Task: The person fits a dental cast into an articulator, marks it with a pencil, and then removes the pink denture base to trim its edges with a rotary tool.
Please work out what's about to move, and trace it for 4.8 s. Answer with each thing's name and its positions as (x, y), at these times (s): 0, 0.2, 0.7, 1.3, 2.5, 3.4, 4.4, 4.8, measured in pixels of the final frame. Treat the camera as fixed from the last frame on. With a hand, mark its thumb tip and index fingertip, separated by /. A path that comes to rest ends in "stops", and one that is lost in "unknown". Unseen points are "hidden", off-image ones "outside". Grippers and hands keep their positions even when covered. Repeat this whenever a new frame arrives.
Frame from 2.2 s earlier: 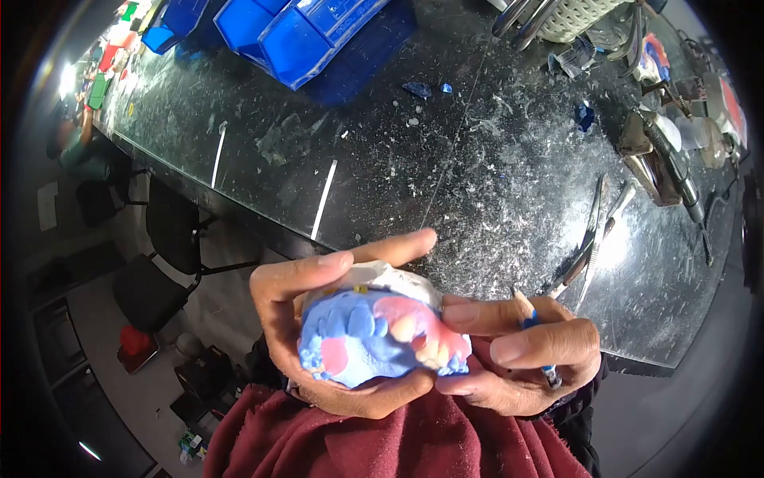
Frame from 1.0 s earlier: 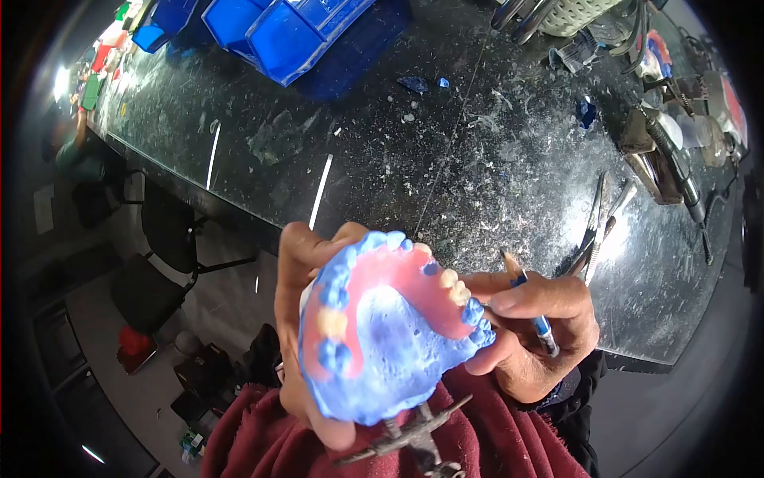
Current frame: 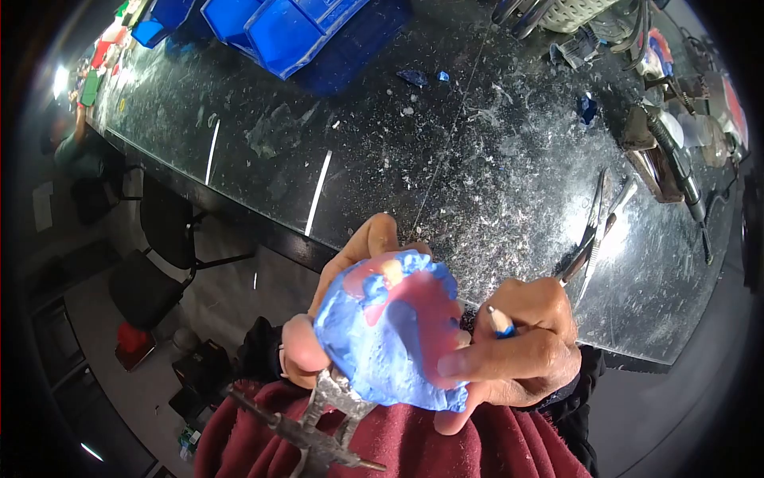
blue dental cast with pink denture and metal articulator arm: (388, 335) (393, 341) (394, 343) (381, 348) (387, 370) (389, 365) (391, 364) (395, 371)
short blue pencil: (506, 329) (500, 340) (488, 348) (555, 324) (532, 312) (483, 360) (485, 359) (489, 369)
left hand: (241, 349)/(384, 252) (251, 333)/(406, 249) (297, 314)/(406, 264) (322, 469)/(376, 275) (268, 408)/(365, 273) (280, 256)/(372, 243) (302, 261)/(388, 240) (297, 270)/(381, 241)
right hand: (431, 415)/(440, 366) (431, 424)/(440, 376) (427, 427)/(430, 380) (583, 364)/(524, 305) (538, 344)/(531, 290) (447, 361)/(468, 339) (448, 354)/(464, 333) (452, 359)/(468, 342)

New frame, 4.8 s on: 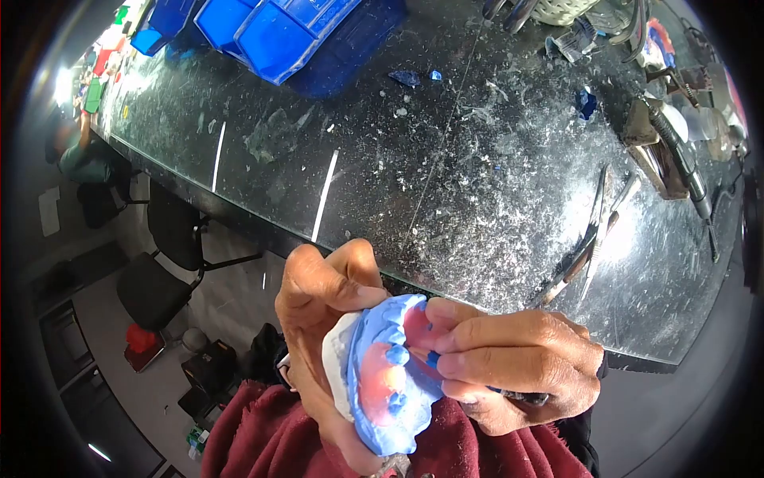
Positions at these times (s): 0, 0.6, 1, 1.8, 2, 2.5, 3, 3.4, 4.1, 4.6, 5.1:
blue dental cast with pink denture and metal articulator arm: (384, 373) (374, 386) (376, 391) (355, 360) (348, 349) (341, 331) (338, 338) (336, 343) (366, 344) (380, 348) (392, 356)
short blue pencil: (473, 375) (538, 385) (558, 363) (561, 344) (559, 341) (552, 340) (547, 339) (543, 337) stops
left hand: (290, 274)/(370, 245) (257, 348)/(281, 262) (256, 306)/(337, 235) (222, 325)/(320, 220) (216, 322)/(313, 207) (212, 318)/(326, 217) (206, 304)/(358, 229) (206, 293)/(382, 240) (272, 378)/(362, 254) (289, 442)/(359, 251) (315, 456)/(359, 265)
right hand: (436, 364)/(452, 348) (529, 410)/(544, 370) (564, 379)/(563, 343) (572, 363)/(572, 315) (574, 360)/(569, 311) (573, 373)/(561, 315) (571, 368)/(557, 314) (566, 365)/(549, 314) (554, 358)/(545, 317) (548, 363)/(540, 318) (542, 363)/(540, 317)

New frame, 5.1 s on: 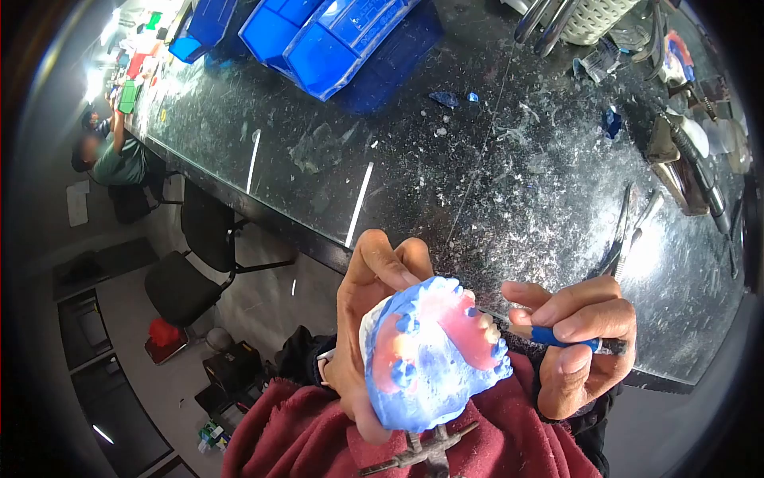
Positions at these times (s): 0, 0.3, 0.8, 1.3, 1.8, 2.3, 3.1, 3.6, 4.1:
short blue pencil: (561, 337) (560, 335) (560, 335) (563, 336) (526, 377) (522, 377) (521, 376) (519, 370) (529, 369)
left hand: (351, 441)/(404, 272) (372, 443)/(404, 277) (446, 424)/(414, 274) (476, 380)/(417, 271) (476, 343)/(418, 271) (467, 337)/(421, 264) (466, 341)/(419, 260) (471, 336)/(426, 254) (473, 336)/(431, 254)
right hand: (561, 363)/(561, 322) (560, 359)/(561, 320) (564, 359)/(561, 322) (582, 357)/(565, 320) (503, 403)/(510, 368) (490, 402)/(505, 363) (488, 406)/(503, 363) (489, 397)/(503, 357) (509, 392)/(511, 359)

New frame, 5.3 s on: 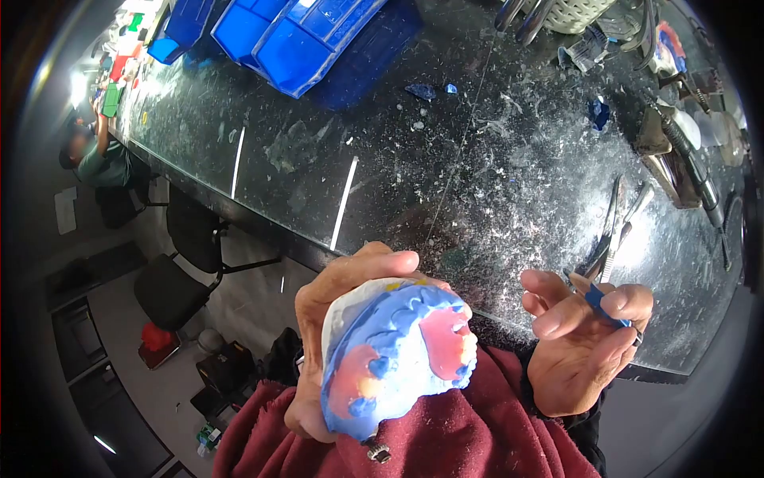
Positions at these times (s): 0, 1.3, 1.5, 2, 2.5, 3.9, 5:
blue dental cast with pink denture and metal articulator arm: (392, 353) (402, 372) (406, 373) (409, 380) (414, 380) (404, 369) (424, 366)
short blue pencil: (602, 306) (524, 372) (525, 372) (530, 376) (526, 372) (575, 348) (530, 382)
left hand: (313, 431)/(404, 250) (419, 381)/(351, 277) (438, 389)/(354, 287) (450, 409)/(338, 313) (459, 390)/(346, 319) (421, 410)/(359, 296) (380, 463)/(397, 281)
right hand: (620, 348)/(610, 292) (499, 397)/(509, 368) (503, 397)/(509, 365) (500, 413)/(521, 370) (502, 412)/(512, 368) (577, 412)/(595, 347) (508, 419)/(528, 387)

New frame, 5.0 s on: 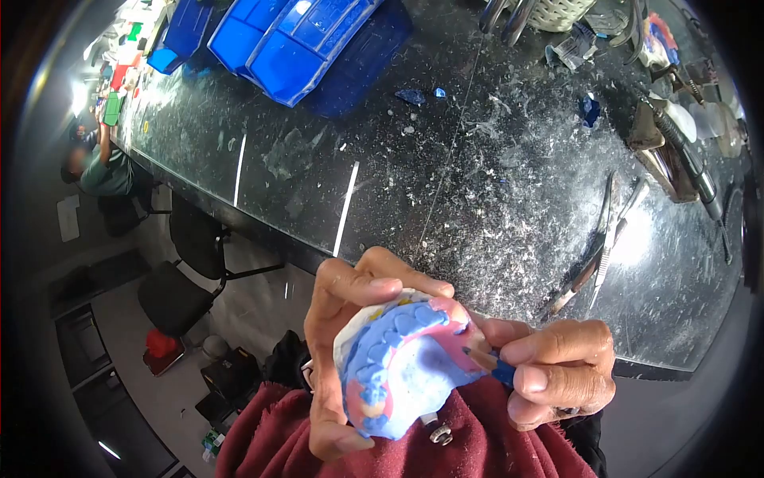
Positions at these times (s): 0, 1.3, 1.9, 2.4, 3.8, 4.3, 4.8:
blue dental cast with pink denture and metal articulator arm: (406, 361) (424, 356) (419, 357) (410, 356) (433, 350) (437, 360) (441, 364)
short blue pencil: (516, 379) (507, 358) (579, 359) (576, 352) (545, 347) (534, 356) (593, 387)
left hand: (366, 456)/(379, 279) (370, 440)/(422, 275) (310, 401)/(434, 279) (294, 370)/(437, 292) (370, 417)/(433, 283) (388, 436)/(426, 290) (387, 445)/(428, 291)
right hand: (496, 416)/(511, 384) (480, 391)/(498, 372) (578, 421)/(589, 367) (583, 399)/(584, 348) (495, 415)/(504, 353) (509, 442)/(499, 360) (585, 452)/(588, 412)

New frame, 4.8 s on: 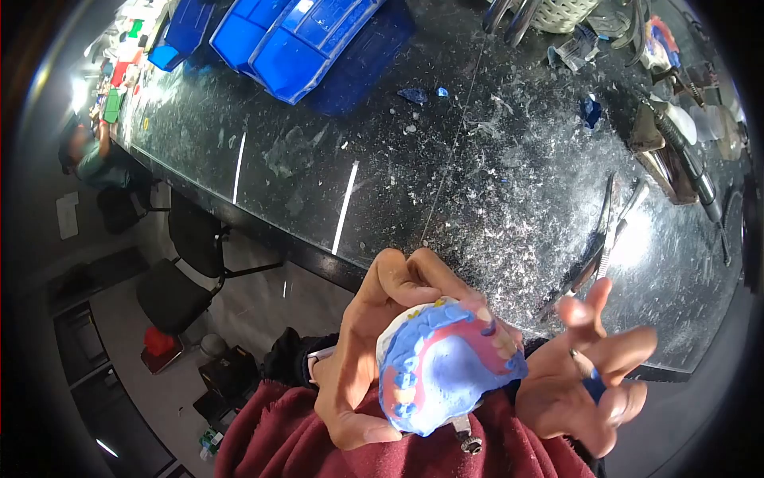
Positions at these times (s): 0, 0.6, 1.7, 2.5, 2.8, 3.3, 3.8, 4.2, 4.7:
blue dental cast with pink denture and metal articulator arm: (444, 362) (439, 357) (437, 358) (399, 370) (400, 374) (427, 366) (409, 358) (381, 380) (391, 378)
short blue pencil: (594, 385) (477, 383) (476, 384) (620, 322) (526, 281) (523, 283) (574, 289) (498, 386) (490, 370)
left hand: (390, 444)/(431, 289) (418, 425)/(423, 293) (410, 430)/(423, 282) (275, 322)/(463, 300) (286, 305)/(450, 297) (384, 419)/(452, 255) (410, 463)/(414, 272) outside/(394, 299) (354, 471)/(389, 313)
right hand: (586, 450)/(590, 410) (465, 385)/(471, 391) (477, 386)/(476, 397) (635, 371)/(626, 329) (438, 448)/(502, 325) (430, 428)/(505, 336) (486, 420)/(556, 322) (487, 433)/(494, 391) (474, 407)/(483, 373)

